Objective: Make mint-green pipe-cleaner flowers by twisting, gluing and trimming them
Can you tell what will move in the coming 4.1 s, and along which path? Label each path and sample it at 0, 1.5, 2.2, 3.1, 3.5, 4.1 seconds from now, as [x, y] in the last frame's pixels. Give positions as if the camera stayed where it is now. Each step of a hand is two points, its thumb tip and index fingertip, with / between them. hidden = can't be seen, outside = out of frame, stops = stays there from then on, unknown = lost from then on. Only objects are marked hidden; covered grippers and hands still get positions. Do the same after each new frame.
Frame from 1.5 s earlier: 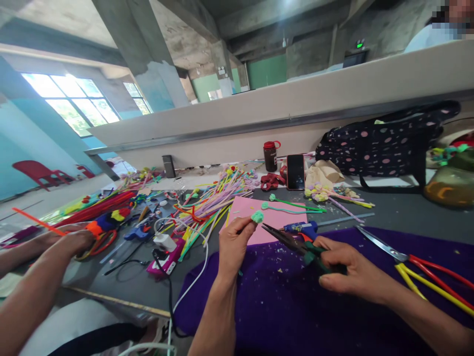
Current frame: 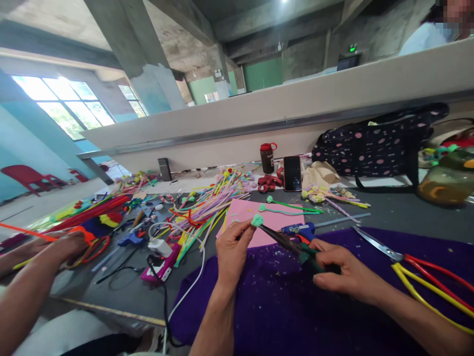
left hand: [255, 229]/[256, 222] [256, 231]/[260, 231] [255, 230]/[256, 226] [255, 230]/[257, 227] [255, 231]/[259, 227] [250, 225]/[252, 228]

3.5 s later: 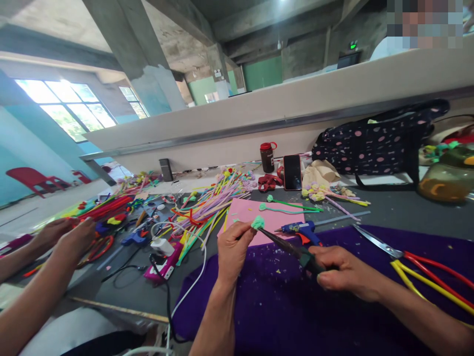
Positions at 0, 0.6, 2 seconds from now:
mint-green pipe-cleaner flower: [258, 223] [250, 217] [258, 219]

